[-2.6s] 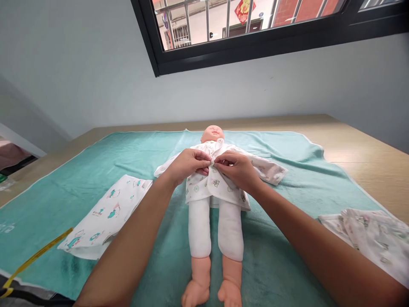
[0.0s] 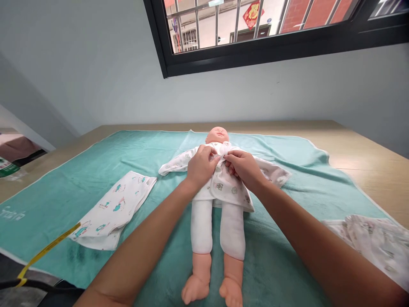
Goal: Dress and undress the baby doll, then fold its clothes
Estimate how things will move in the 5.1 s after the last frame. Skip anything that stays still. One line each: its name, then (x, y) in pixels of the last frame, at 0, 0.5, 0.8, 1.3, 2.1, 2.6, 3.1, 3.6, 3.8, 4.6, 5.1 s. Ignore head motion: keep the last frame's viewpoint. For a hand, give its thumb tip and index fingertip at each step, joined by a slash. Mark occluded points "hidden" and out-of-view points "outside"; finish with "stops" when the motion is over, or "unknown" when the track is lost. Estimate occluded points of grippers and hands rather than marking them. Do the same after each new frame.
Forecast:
left hand: (218, 158)/(217, 156) (215, 149)/(215, 151) (216, 147)/(217, 151) (218, 147)/(217, 149) (217, 146)/(217, 148) (218, 148)/(217, 151) (217, 148)/(216, 150) stops
right hand: (224, 158)/(227, 164) (216, 149)/(221, 154) (222, 146)/(221, 154) (219, 148)/(219, 152) (221, 150)/(219, 151) (222, 149)/(219, 150) (221, 151)/(217, 151) (222, 150)/(217, 150) (218, 150)/(215, 149) stops

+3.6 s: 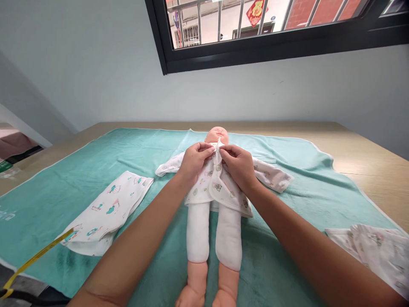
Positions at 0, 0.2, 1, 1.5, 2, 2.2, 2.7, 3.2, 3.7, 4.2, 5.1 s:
left hand: (217, 149)/(213, 149) (215, 150)/(213, 149) (217, 151)/(213, 151) (216, 149)/(213, 149) (212, 152)/(207, 145) (212, 152)/(207, 145) (211, 154)/(207, 146) (212, 157)/(211, 150) (210, 154)/(210, 148) (212, 154)/(211, 149) (214, 154)/(219, 149)
right hand: (222, 151)/(217, 151) (217, 152)/(215, 150) (219, 153)/(214, 152) (217, 155)/(213, 152) (213, 156)/(211, 151) (214, 155)/(211, 151) (215, 156)/(213, 150) (219, 155)/(217, 155) (219, 155)/(216, 154) (224, 156)/(213, 157) (226, 155)/(219, 157)

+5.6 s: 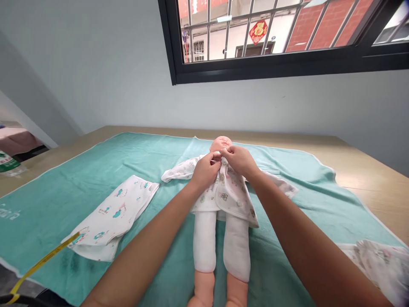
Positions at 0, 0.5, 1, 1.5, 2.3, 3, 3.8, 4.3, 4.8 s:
left hand: (219, 163)/(224, 158) (225, 156)/(223, 156) (221, 152)/(220, 153) (224, 153)/(224, 153) (221, 151)/(223, 151) (221, 152)/(221, 150) (222, 152)/(223, 152) (221, 154)/(223, 151) (219, 154)/(220, 146)
right hand: (222, 154)/(226, 162) (232, 155)/(236, 162) (229, 152)/(232, 157) (227, 144)/(230, 150) (226, 146)/(224, 153) (222, 155)/(221, 151) stops

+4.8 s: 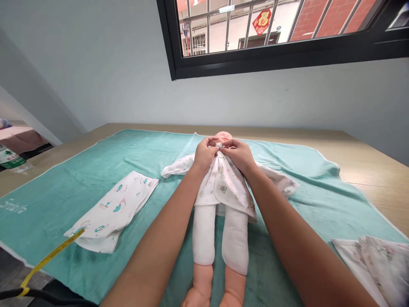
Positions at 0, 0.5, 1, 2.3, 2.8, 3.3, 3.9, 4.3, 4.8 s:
white printed baby shirt: (222, 180) (221, 180) (221, 181) (219, 176) (219, 172) (221, 165) stops
left hand: (219, 148)/(219, 140) (219, 148)/(219, 143) (213, 151)/(219, 151) (209, 182)/(213, 173) (208, 194)/(215, 184) (194, 174)/(195, 178) (196, 171)/(196, 175) (199, 167)/(200, 168) (196, 174)/(197, 170)
right hand: (220, 149)/(222, 147) (224, 147)/(222, 151) (228, 149)/(221, 150) (222, 195)/(219, 172) (230, 204)/(219, 193) (250, 179)/(247, 186) (247, 181)/(245, 185) (249, 178)/(249, 182) (246, 191)/(245, 183)

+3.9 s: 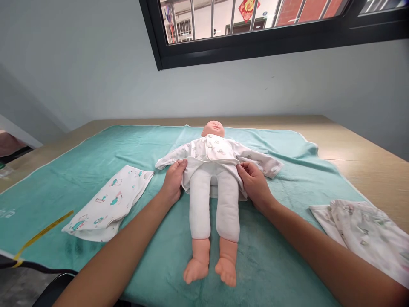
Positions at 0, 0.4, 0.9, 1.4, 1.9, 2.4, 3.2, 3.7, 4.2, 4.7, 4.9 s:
white printed baby pants: (361, 234) (361, 234) (361, 234) (361, 234) outside outside outside hidden (314, 242) (264, 235) hidden
left hand: (189, 159)/(190, 163) (192, 155)/(193, 156) (190, 163)/(191, 159) (194, 168)/(195, 163) (275, 220)/(300, 222) (353, 243)/(363, 235) (363, 224)/(371, 211) (368, 151)/(368, 160) (269, 271)/(266, 229) (189, 202)/(185, 166) (238, 220)/(226, 196)
right hand: (237, 165)/(236, 169) (240, 162)/(240, 165) (238, 174)/(236, 167) (403, 265)/(383, 254) (331, 222)/(329, 204) outside (376, 230)/(365, 209) unknown

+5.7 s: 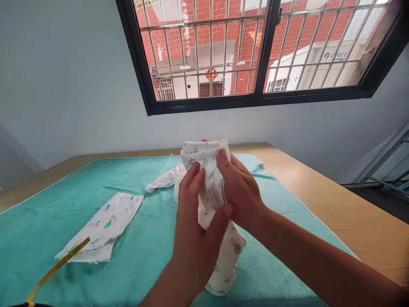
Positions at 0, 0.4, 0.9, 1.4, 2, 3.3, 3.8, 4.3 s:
white printed baby pants: (216, 211) (210, 221) (202, 221) (187, 258) (185, 216) (180, 227) (193, 231) (188, 229)
left hand: (223, 204)/(207, 174) (214, 192)/(192, 170) (185, 181)/(184, 183) (151, 255)/(152, 243) (176, 164)/(171, 170) (186, 175)/(166, 183) (206, 203)/(202, 205) (193, 174)/(198, 178)
right hand: (224, 148)/(204, 140) (212, 168)/(186, 158) (209, 173)/(195, 162) (235, 227)/(219, 219) (208, 172)/(213, 174) unknown

